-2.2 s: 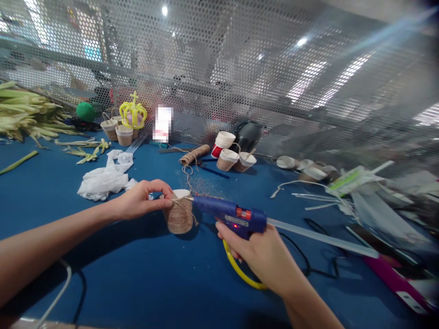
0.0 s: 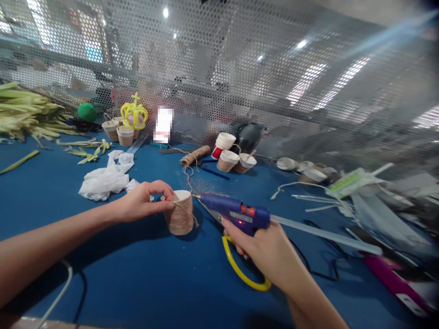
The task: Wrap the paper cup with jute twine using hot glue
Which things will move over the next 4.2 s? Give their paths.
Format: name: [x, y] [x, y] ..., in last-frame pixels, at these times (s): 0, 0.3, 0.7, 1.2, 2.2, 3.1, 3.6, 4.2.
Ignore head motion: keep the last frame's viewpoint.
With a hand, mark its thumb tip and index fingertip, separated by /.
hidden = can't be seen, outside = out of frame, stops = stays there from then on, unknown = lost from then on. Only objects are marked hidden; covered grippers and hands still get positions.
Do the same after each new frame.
twine-wrapped paper cup: [180, 213] [180, 213] [179, 215] [178, 216] [180, 222] [180, 224] [178, 229] [178, 228]
blue hot glue gun: [239, 214] [244, 203] [250, 193] [248, 205] stops
left hand: [174, 204]/[171, 206] [173, 203]/[170, 207] [174, 206]/[169, 210] [175, 208]/[170, 211] [176, 217]/[171, 218] [176, 220]/[170, 221] [173, 216]/[170, 217] [174, 213]/[175, 211]
right hand: [225, 223]/[223, 229] [227, 211]/[227, 222] [242, 192]/[244, 204] [218, 204]/[222, 204] [202, 209]/[204, 216] [199, 208]/[199, 212] [197, 211]/[191, 212] [198, 210]/[193, 213]

